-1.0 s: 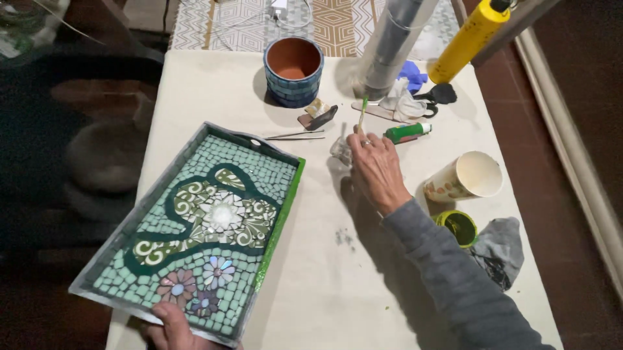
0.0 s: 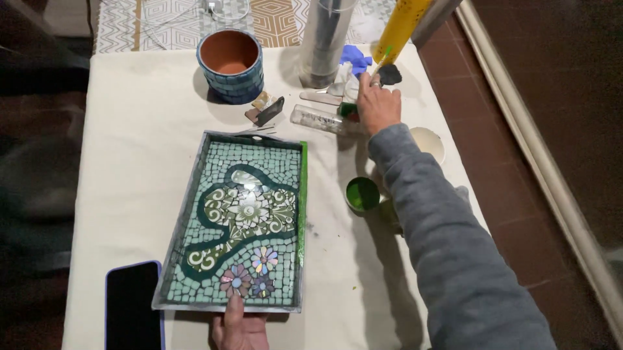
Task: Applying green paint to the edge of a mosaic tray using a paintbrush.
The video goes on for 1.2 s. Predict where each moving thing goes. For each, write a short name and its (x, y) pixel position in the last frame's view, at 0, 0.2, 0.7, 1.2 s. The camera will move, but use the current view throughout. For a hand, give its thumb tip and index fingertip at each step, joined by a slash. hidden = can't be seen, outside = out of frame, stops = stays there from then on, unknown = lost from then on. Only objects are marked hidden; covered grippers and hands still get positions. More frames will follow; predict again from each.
mosaic tray: (238, 224) (233, 232) (236, 221) (252, 222)
small green bottle with white cap: (349, 110) (349, 110) (330, 114) (394, 109)
left hand: (239, 308)/(229, 283) (238, 315)/(242, 305) (256, 302)/(235, 280) (286, 302)/(262, 266)
right hand: (363, 95)/(367, 85) (368, 100)/(372, 89) (366, 96)/(370, 89) (377, 101)/(383, 96)

